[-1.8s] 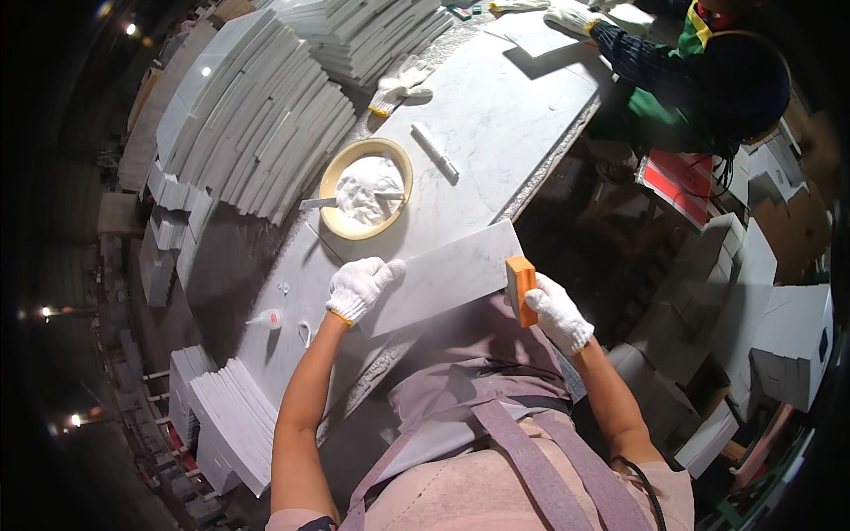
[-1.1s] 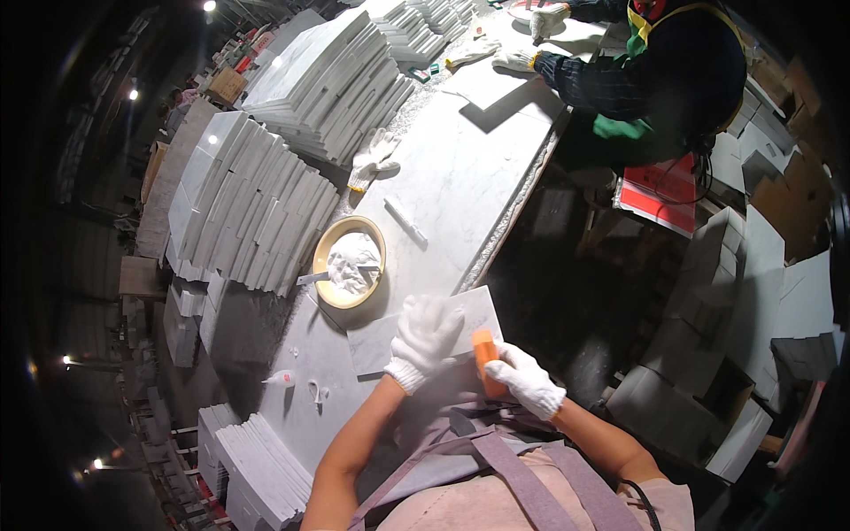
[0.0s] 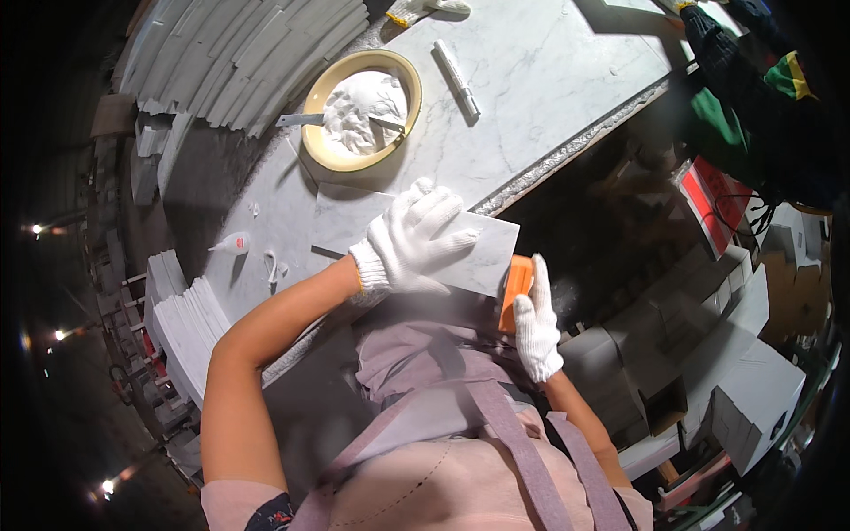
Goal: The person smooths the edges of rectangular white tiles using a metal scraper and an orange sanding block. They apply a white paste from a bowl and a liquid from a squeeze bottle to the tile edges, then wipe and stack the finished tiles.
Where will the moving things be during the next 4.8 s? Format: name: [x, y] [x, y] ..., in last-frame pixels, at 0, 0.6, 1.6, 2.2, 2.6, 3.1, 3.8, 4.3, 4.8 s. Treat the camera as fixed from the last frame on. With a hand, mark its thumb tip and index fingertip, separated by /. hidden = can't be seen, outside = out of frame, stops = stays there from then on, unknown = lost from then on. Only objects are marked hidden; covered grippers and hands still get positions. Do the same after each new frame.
white marble tile: [414, 239] [413, 240] [411, 239] [400, 234] [395, 225] [427, 212] [377, 283] [364, 259] [376, 253]
orange sanding block: [515, 292] [521, 282] [534, 254] [502, 113] [508, 105] stops
left hand: [439, 291]/[469, 235] [442, 292]/[470, 237] [444, 289]/[472, 235] [449, 263]/[471, 240] [459, 275]/[479, 231] [353, 289]/[342, 269] [376, 305]/[392, 300] [383, 315]/[381, 305] [381, 311]/[380, 299]
right hand: [520, 285]/[538, 252] [514, 260]/[551, 232] [517, 260]/[554, 222] [494, 127]/[516, 73] [490, 270]/[494, 221] [539, 207]/[530, 206] [422, 347]/[429, 331] [414, 332]/[420, 315] [415, 334]/[424, 321]

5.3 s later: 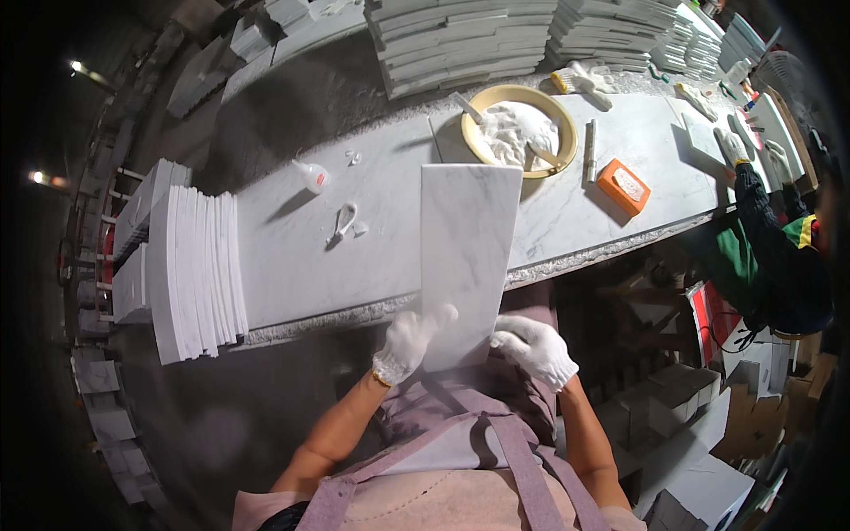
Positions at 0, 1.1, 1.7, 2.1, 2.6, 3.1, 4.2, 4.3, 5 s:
white marble tile: [465, 259] [487, 279] [482, 261] [449, 279] [451, 287] [451, 286] [457, 275] [457, 269] [460, 265]
dark metal scraper blade: [545, 155] [545, 155] [545, 155] [545, 155] [545, 150] [525, 155] [522, 203] [521, 203] [506, 185]
left hand: [435, 321]/[447, 306] [449, 335]/[455, 324] [451, 259]/[456, 238] [422, 281]/[417, 262] [428, 299]/[414, 276] [430, 305]/[429, 284] [430, 295]/[436, 263] [435, 283]/[434, 255] [425, 263]/[441, 242]
right hand: [497, 338]/[495, 325] [505, 323]/[502, 307] [511, 283]/[509, 264] [563, 218]/[580, 198] [563, 162]/[561, 149] [547, 162]/[545, 154] [557, 206]/[553, 202] [556, 204]/[553, 199] [537, 191]/[535, 181]

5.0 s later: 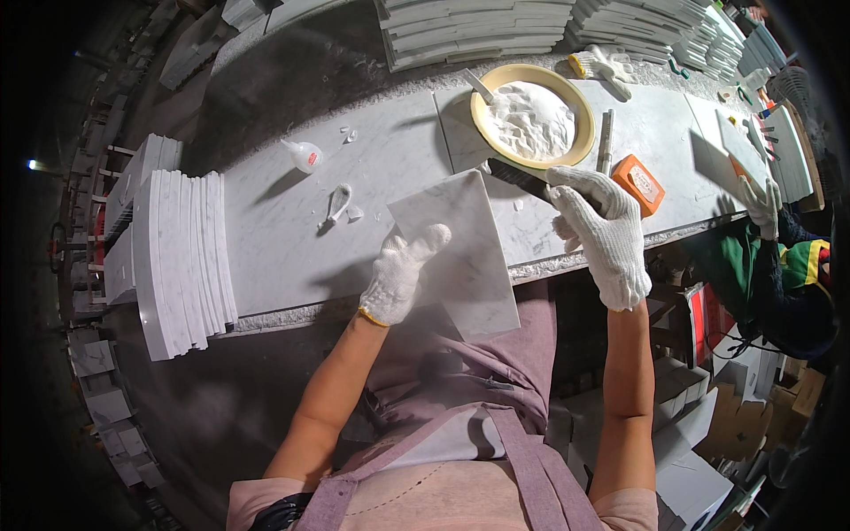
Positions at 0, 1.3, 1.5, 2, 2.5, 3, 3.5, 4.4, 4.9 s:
dark metal scraper blade: [521, 179] [530, 168] [515, 159] [520, 148] [547, 150] [539, 149] [521, 174] [513, 172] [558, 152]
left hand: [423, 251]/[441, 230] [427, 253]/[435, 226] [429, 255]/[441, 218] [435, 242]/[431, 215] [438, 253]/[429, 230] [416, 261]/[434, 231] [430, 258]/[431, 230] [440, 233]/[433, 222] [444, 235]/[422, 226]
right hand: [554, 189]/[551, 176] [569, 179]/[563, 165] [555, 154]/[546, 155] [547, 134]/[540, 142] [574, 154]/[569, 149] [566, 153]/[560, 148] [559, 178]/[553, 169] [551, 185]/[544, 167] [588, 163]/[585, 151]

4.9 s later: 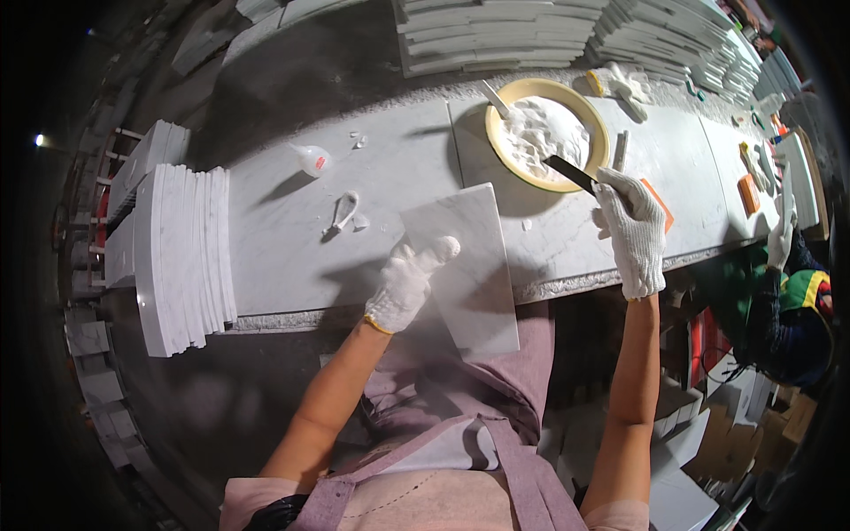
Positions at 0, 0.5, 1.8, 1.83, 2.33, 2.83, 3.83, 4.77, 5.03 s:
squeeze bottle with red label: [313, 161] [313, 161] [484, 69] [532, 101] [552, 226] [540, 213] [534, 210] [480, 106] [404, 118]
left hand: [450, 249]/[428, 238] [449, 259]/[447, 244] [462, 239]/[465, 226] [461, 239]/[464, 228] [456, 240]/[442, 234] [459, 238]/[438, 242] [457, 241]/[452, 229] [460, 239]/[465, 224] [459, 244]/[466, 228]
right hand: [601, 188]/[598, 174] [593, 165]/[605, 139] [441, 123]/[461, 57] [496, 143]/[513, 81] [560, 232]/[561, 201] [547, 204]/[542, 185] [542, 197]/[537, 181] [465, 130]/[467, 105] [396, 140]/[406, 113]

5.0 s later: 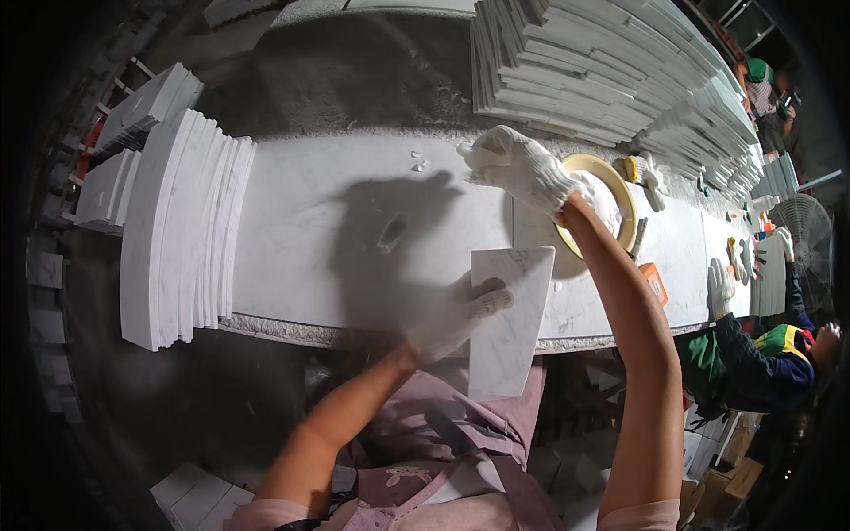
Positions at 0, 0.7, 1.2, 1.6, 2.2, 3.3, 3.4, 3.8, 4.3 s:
white marble tile: [507, 320] [507, 320] [504, 317] [498, 314] [485, 312] stops
dark metal scraper blade: [611, 245] [611, 245] [611, 245] [611, 245] [610, 241] [585, 245] [574, 256] [562, 264] [562, 263]
left hand: [511, 295]/[507, 278] [508, 295]/[508, 280] [502, 296]/[495, 285] [487, 295]/[478, 274] [465, 287]/[451, 275] [464, 290]/[454, 277] [467, 293]/[459, 280] [469, 293]/[462, 279] [476, 292]/[462, 281]
right hand: [468, 178]/[478, 153] [461, 182]/[468, 153] [512, 142]/[542, 98] [638, 255]/[658, 231] [624, 254]/[622, 254] [604, 259]/[596, 255] [597, 274]/[589, 267] [581, 287]/[577, 275] [579, 288]/[579, 274]

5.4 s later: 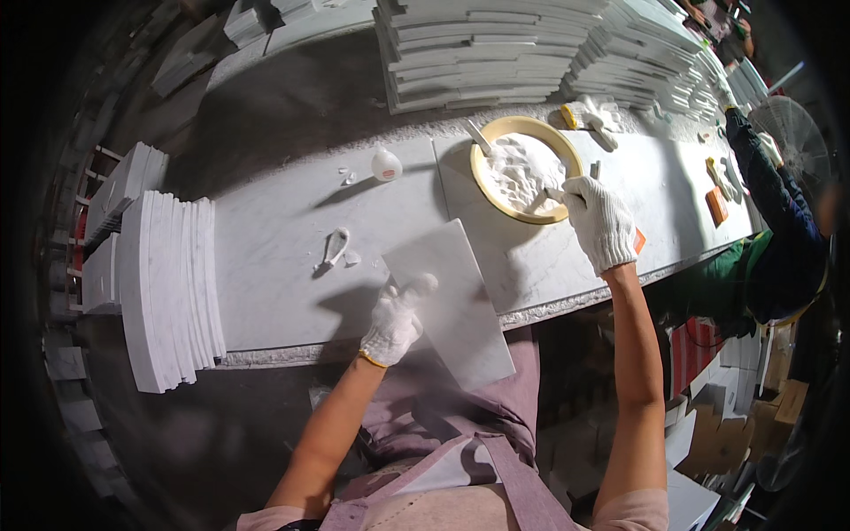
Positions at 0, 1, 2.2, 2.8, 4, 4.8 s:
squeeze bottle with red label: [386, 165] [384, 165] [533, 256] [512, 244] stops
left hand: [422, 293]/[416, 279] [423, 281]/[419, 266] [431, 273]/[429, 260] [436, 276]/[429, 261] [435, 279]/[431, 265] [435, 305]/[429, 259]
right hand: [568, 197]/[571, 193] [385, 180]/[393, 165] [547, 253]/[538, 227] [529, 230]/[519, 214] [526, 224]/[514, 213] [525, 224]/[515, 215]

